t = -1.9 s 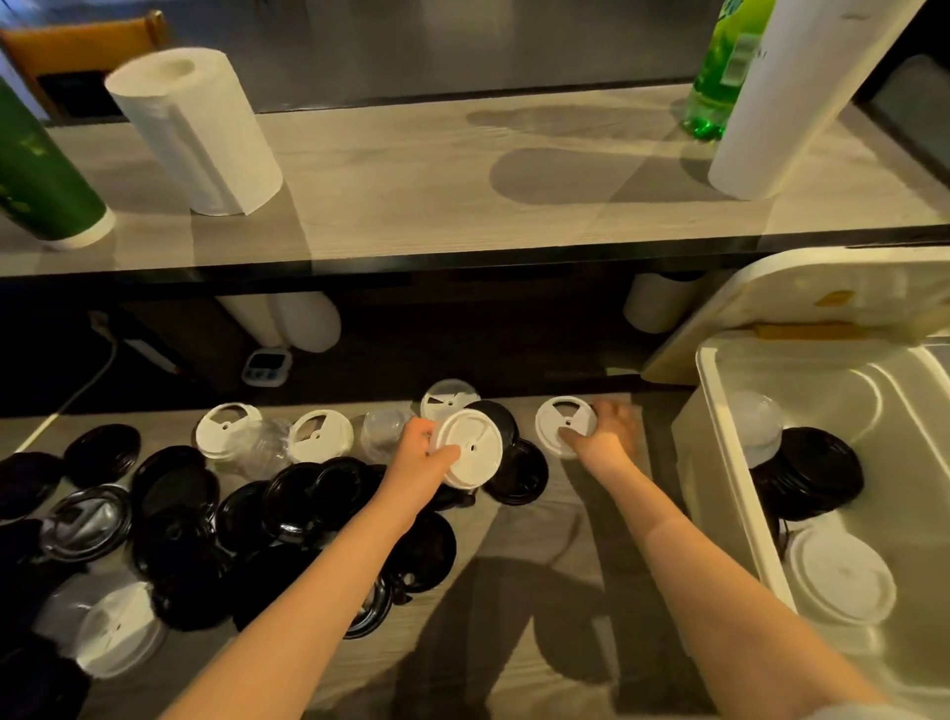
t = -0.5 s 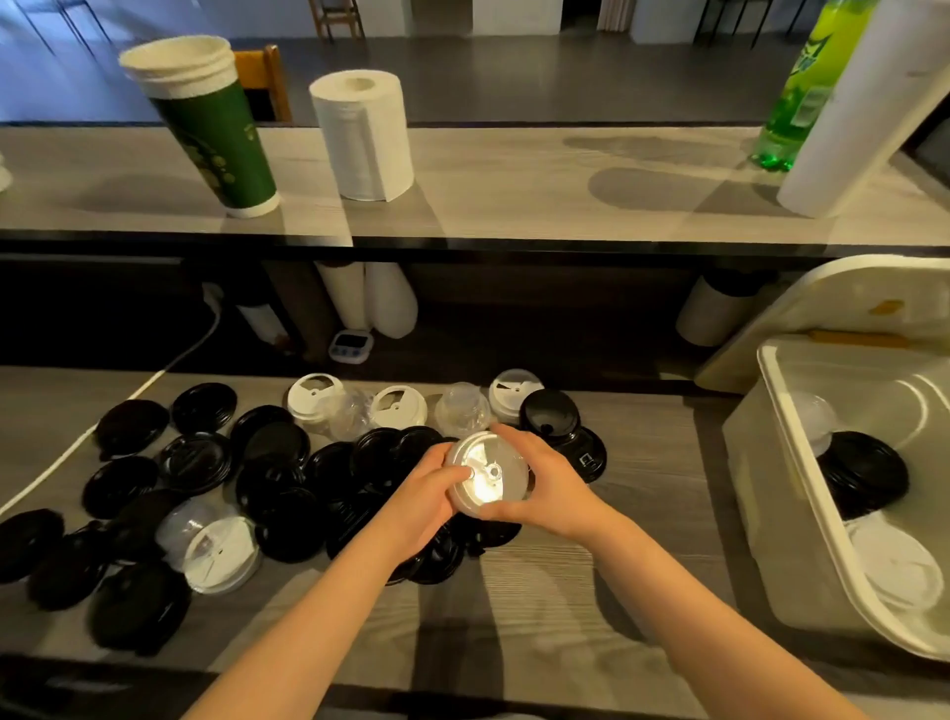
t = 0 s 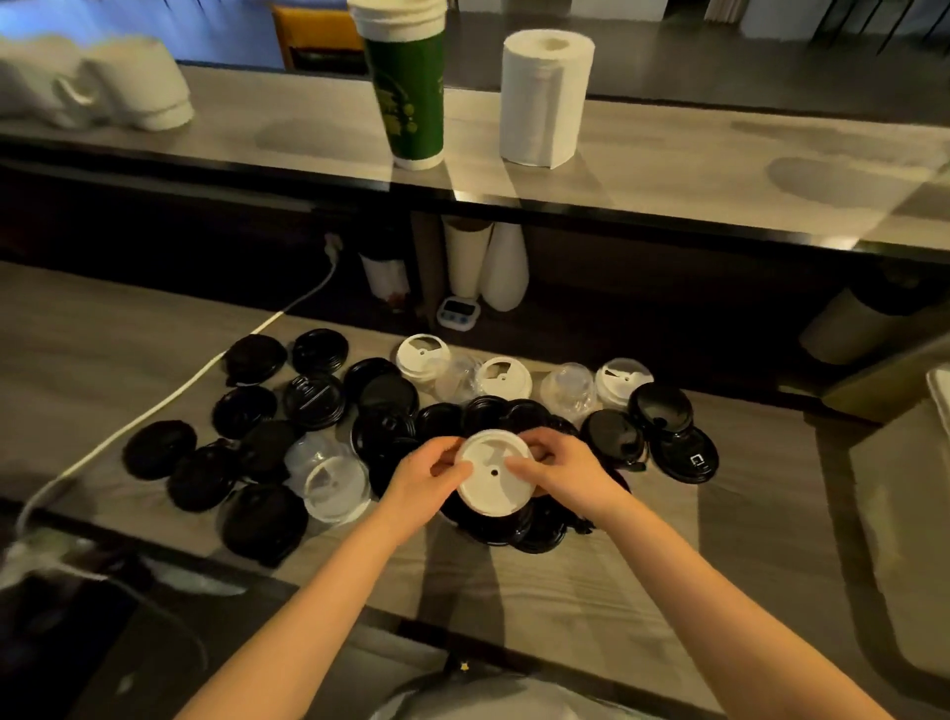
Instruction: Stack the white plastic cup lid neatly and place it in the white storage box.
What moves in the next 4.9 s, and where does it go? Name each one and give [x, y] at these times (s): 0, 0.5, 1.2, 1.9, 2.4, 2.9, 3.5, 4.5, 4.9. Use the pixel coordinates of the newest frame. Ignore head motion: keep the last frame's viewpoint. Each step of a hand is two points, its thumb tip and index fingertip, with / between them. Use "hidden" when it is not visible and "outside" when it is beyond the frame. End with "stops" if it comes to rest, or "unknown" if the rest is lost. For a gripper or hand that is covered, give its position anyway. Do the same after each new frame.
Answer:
white plastic cup lid: [494, 474] [435, 470] [444, 467] [461, 434] [564, 424] [779, 457] outside outside outside
white plastic cup lid: [494, 471] [434, 469] [444, 465] [452, 433] [560, 426] [780, 457] outside outside outside
white plastic cup lid: [337, 488] [340, 487] [348, 492] [437, 435] [553, 430] [774, 456] outside outside outside
left hand: [468, 463]/[466, 441] [344, 499]/[326, 472] [370, 522]/[333, 459] [459, 472]/[427, 383] [564, 477]/[545, 364] [746, 453]/[747, 406] outside outside outside
right hand: [503, 457]/[509, 442] [446, 458]/[455, 442] [456, 458]/[466, 443] [469, 418]/[470, 403] [558, 424]/[579, 395] [805, 461]/[800, 425] outside outside outside

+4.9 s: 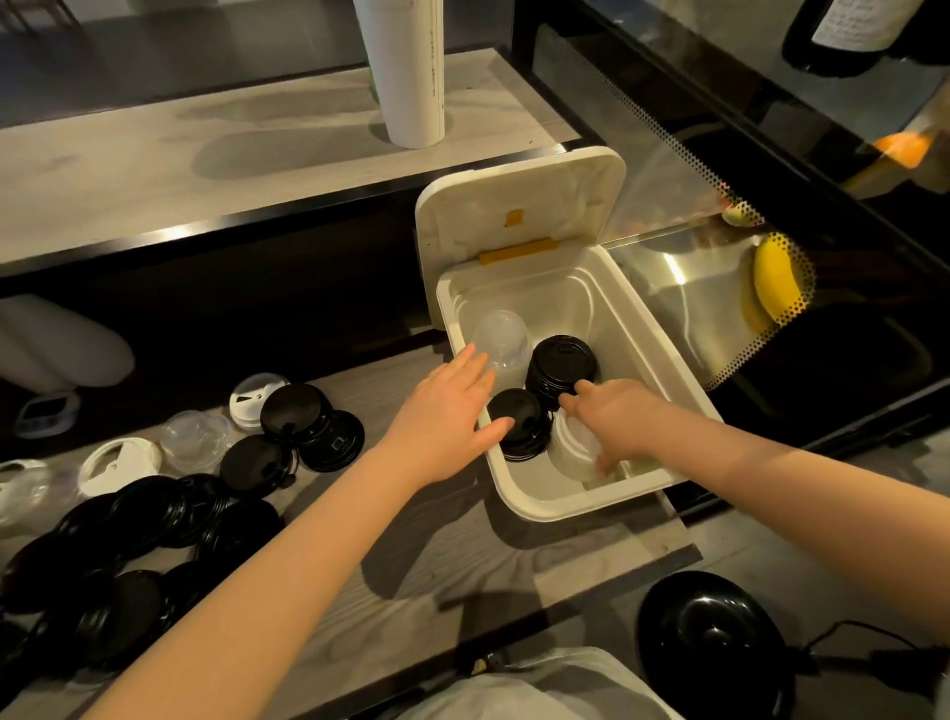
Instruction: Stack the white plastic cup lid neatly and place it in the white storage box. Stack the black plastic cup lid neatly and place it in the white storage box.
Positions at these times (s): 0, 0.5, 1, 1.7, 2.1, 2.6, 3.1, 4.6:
black cup lid with tab: [257, 465] [257, 465] [257, 465] [259, 462] [270, 463] [189, 430] [134, 475] [103, 514]
black plastic cup lid: [295, 413] [295, 413] [295, 413] [285, 417] [307, 409] [220, 410] [168, 459] [326, 442]
left hand: [512, 414]/[495, 356] [452, 394]/[438, 340] [242, 458]/[233, 440] [256, 481]/[230, 438] [275, 478]/[238, 435] [221, 451]/[165, 392] [103, 468]/[111, 436] [84, 554]/[66, 513]
right hand: [595, 474]/[562, 399] [503, 377]/[504, 336] [330, 422]/[330, 390] [281, 446]/[277, 386] [292, 434]/[303, 379] [199, 436]/[203, 380] [134, 519]/[110, 416] [249, 543]/[254, 509]

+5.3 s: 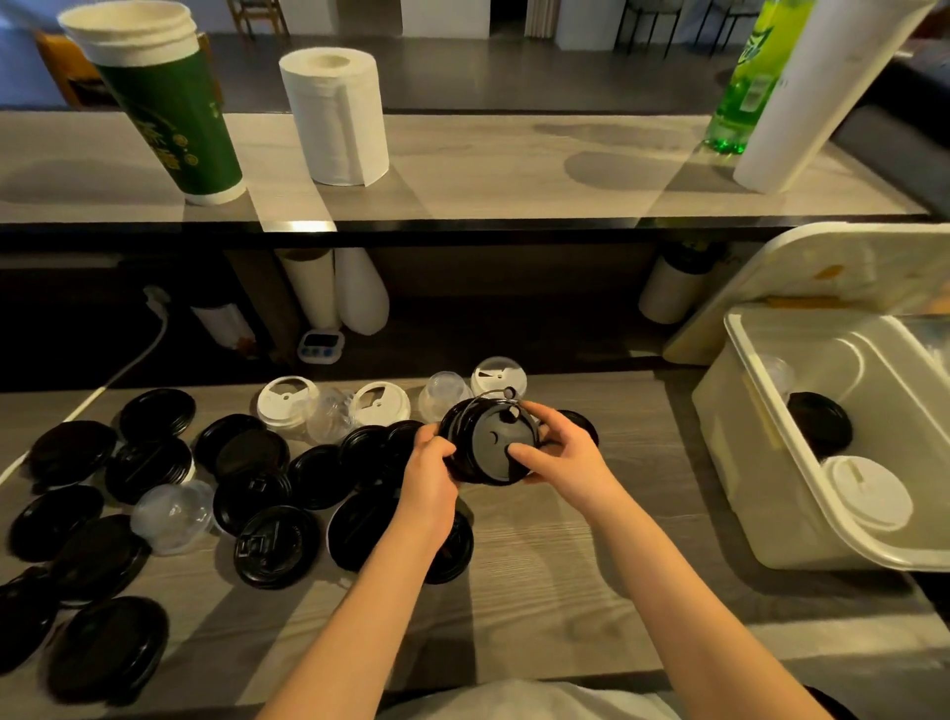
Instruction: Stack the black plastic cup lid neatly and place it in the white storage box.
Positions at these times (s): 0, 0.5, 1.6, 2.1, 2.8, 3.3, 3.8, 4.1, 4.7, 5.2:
black cup lid with tab: [475, 439] [495, 453] [466, 432] [539, 406] [769, 368] [778, 367] [809, 375] [822, 393] [790, 442] [781, 456]
black plastic cup lid: [579, 429] [579, 429] [558, 442] [647, 406] [869, 389] [818, 420] [828, 418] stops
black plastic cup lid: hidden hidden [558, 446] [637, 405] [867, 393] [813, 424] hidden hidden hidden hidden
black cup lid with tab: [502, 441] [499, 449] [472, 426] [545, 405] [775, 366] [785, 366] [814, 374] [826, 390] [793, 438] [781, 451]
left hand: [454, 448]/[461, 418] [485, 455]/[481, 432] [473, 432]/[452, 410] [535, 411]/[523, 380] [756, 372]/[744, 344] [771, 369]/[751, 346] [809, 380]/[797, 349] [823, 399]/[798, 363] [809, 418]/[776, 356] [808, 420]/[775, 359]
right hand: [508, 446]/[517, 400] [512, 451]/[506, 408] [547, 466]/[557, 414] [612, 427]/[650, 365] [852, 421]/[863, 374] [813, 447]/[807, 397] [848, 356]/[823, 330] [843, 397]/[836, 373] [798, 438]/[793, 420] [787, 438]/[775, 410]

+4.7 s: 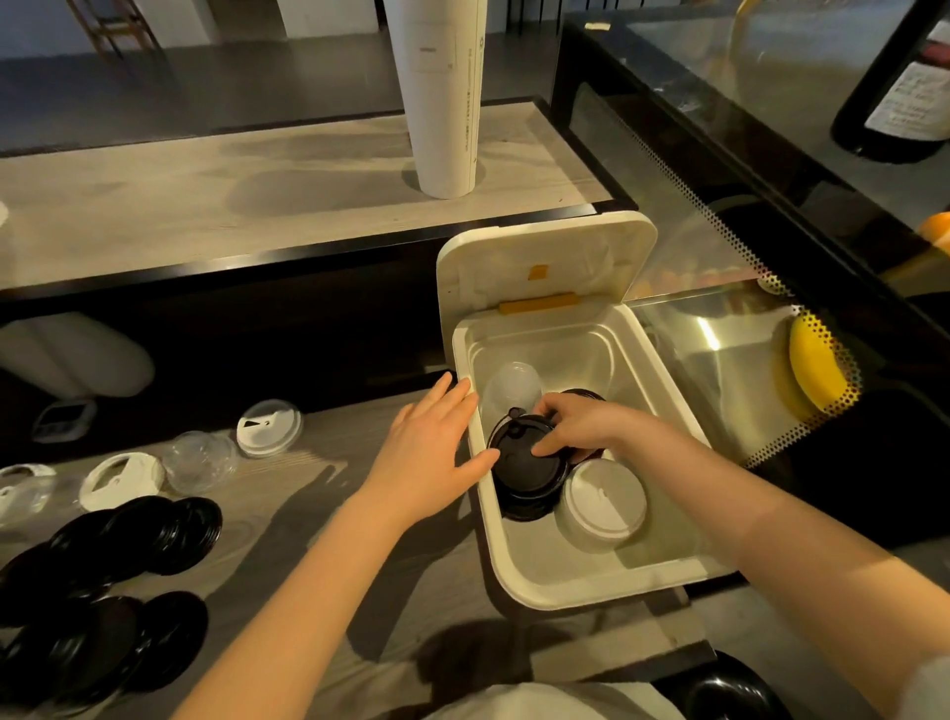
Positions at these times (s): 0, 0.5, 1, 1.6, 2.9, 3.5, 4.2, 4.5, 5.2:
black cup lid with tab: [527, 457] [525, 473] [527, 483] stops
black cup lid with tab: [528, 453] [525, 467] [527, 477] stops
black plastic cup lid: [169, 637] [169, 637] [169, 637] [169, 637] [169, 637] [169, 637] [190, 621] [184, 583] [70, 624]
black plastic cup lid: [104, 641] [104, 641] [104, 641] [104, 641] [104, 641] [104, 641] [140, 615] [119, 596] [100, 611]
left hand: [498, 443]/[477, 375] [498, 445]/[477, 378] [499, 444]/[478, 378] [503, 444]/[480, 383] [379, 441]/[367, 384] [70, 621]/[71, 565] [85, 672]/[81, 573] [73, 660]/[45, 569] [13, 619]/[41, 573]
right hand: [533, 452]/[534, 432] [529, 452]/[524, 421] [549, 466]/[550, 461] [577, 449]/[562, 420] [453, 412]/[442, 380] [180, 616]/[187, 572] [148, 681]/[183, 579] [127, 636]/[187, 534] outside/[2, 584]

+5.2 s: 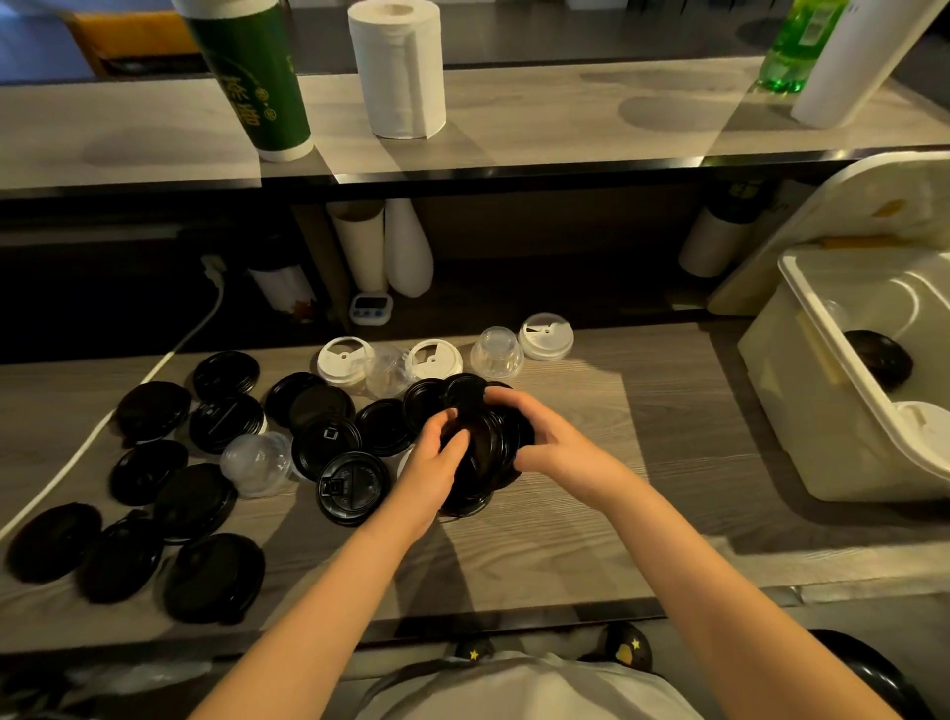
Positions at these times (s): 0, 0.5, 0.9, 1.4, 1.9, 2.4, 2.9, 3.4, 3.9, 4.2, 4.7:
black plastic cup lid: [500, 442] [473, 443] [378, 414] [405, 409] [599, 345] [799, 310] [821, 319] [840, 319] [922, 294] [931, 300] [917, 325]
black plastic cup lid: [473, 448] [472, 441] [378, 411] [406, 408] [599, 344] [800, 309] [819, 318] [839, 317] [923, 293] [932, 299] [918, 322]
black cup lid with tab: [462, 494] [462, 494] [460, 478] [490, 450] [719, 344] [949, 320] [853, 396] [856, 393] stops
left hand: [464, 430]/[457, 405] [445, 450]/[451, 427] [372, 421]/[373, 404] [396, 408]/[392, 392] [590, 340]/[587, 317] [800, 300]/[798, 274] [818, 311]/[823, 285] [840, 306]/[823, 282] [927, 281]/[908, 257] [904, 285]/[882, 253] [855, 338]/[841, 310]
right hand: [505, 466]/[480, 396] [486, 454]/[471, 393] [449, 489]/[478, 435] [474, 476]/[498, 417] [690, 364]/[733, 303] [916, 340]/outside [857, 425]/[838, 372] [848, 399]/[831, 343] [946, 282]/[939, 260] [939, 289]/[940, 272] [917, 310]/[909, 308]

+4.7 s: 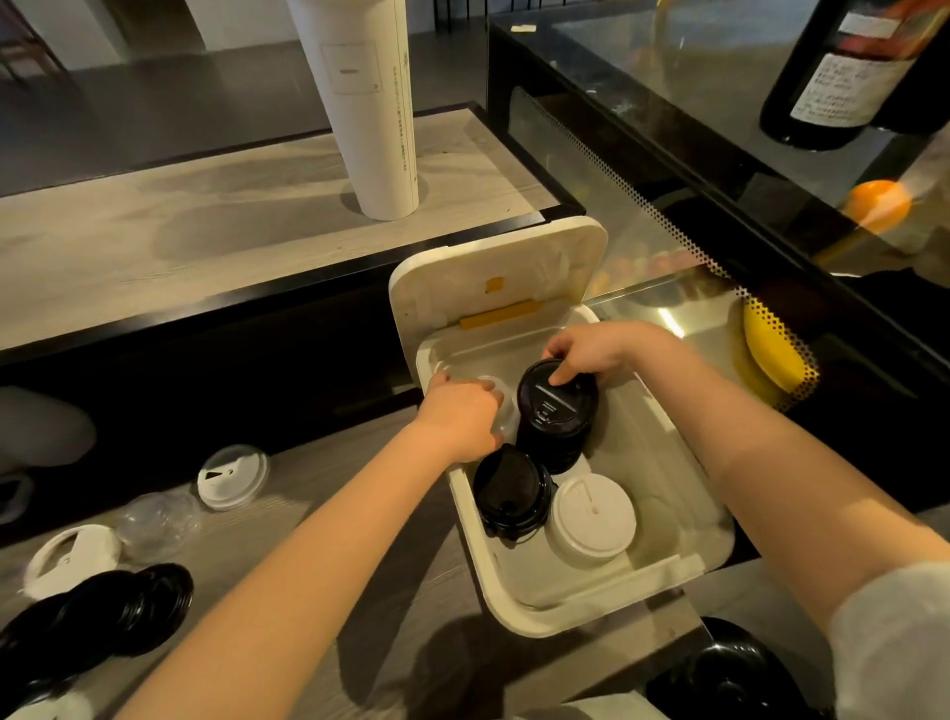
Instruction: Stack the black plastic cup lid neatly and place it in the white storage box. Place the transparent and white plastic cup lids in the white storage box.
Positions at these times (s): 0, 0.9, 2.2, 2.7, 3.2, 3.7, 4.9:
black plastic cup lid: [558, 396] [536, 400] [553, 431] stops
black plastic cup lid: [558, 393] [536, 397] [553, 428] stops
left hand: [502, 427]/[499, 388] [517, 388]/[524, 379] [498, 430]/[499, 401] [492, 414]/[486, 386] [268, 461]/[263, 403] [94, 602]/[96, 567] [162, 540]/[139, 498]
right hand: [551, 383]/[543, 382] [537, 451]/[512, 347] [554, 450]/[555, 400] [531, 425]/[547, 387] [335, 448]/[337, 392] [211, 561]/[230, 529] [217, 518]/[247, 455]

